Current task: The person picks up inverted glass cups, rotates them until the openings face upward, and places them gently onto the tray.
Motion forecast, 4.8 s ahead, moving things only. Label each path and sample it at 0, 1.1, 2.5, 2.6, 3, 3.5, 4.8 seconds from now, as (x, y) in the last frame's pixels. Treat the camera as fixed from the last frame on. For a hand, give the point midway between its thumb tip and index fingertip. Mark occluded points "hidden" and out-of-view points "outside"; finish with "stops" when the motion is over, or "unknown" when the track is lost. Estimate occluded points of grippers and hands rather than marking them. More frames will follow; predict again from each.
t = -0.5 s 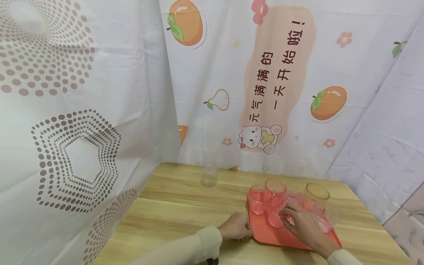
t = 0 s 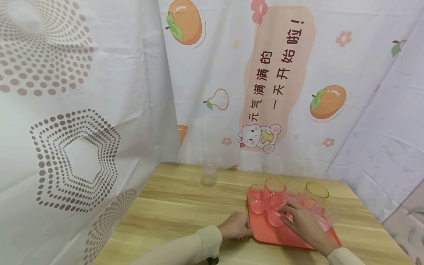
left hand: (250, 240) (250, 237) (236, 214) (233, 207) (221, 182) (212, 171) (210, 173)
right hand: (279, 219) (264, 240) (258, 247) stops

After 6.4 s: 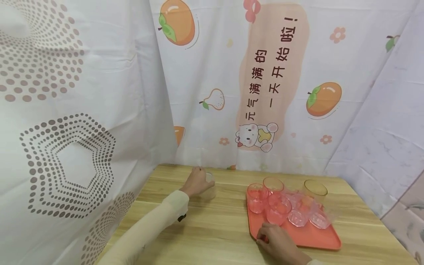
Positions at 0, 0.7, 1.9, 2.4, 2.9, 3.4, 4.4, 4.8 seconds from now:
clear glass cup: (207, 186) (211, 193) (222, 212) (226, 218) (234, 221) (239, 222) (242, 222) (249, 220)
left hand: (207, 182) (212, 189) (224, 204) (228, 209) (229, 212) (230, 213) (229, 226) (233, 235)
right hand: (257, 246) (257, 247) (257, 247) (257, 247) (254, 242) (250, 233) (255, 224) (258, 226)

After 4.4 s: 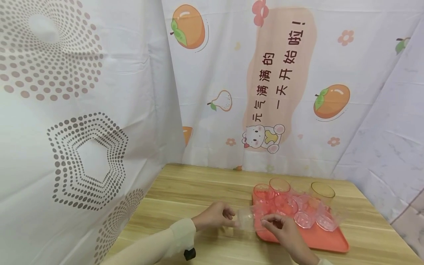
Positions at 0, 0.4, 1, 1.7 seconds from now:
clear glass cup: (248, 219) (255, 218) (264, 216) (268, 222)
left hand: (235, 224) (239, 233) (248, 235) (254, 239)
right hand: (261, 223) (263, 225) (266, 227) (269, 233)

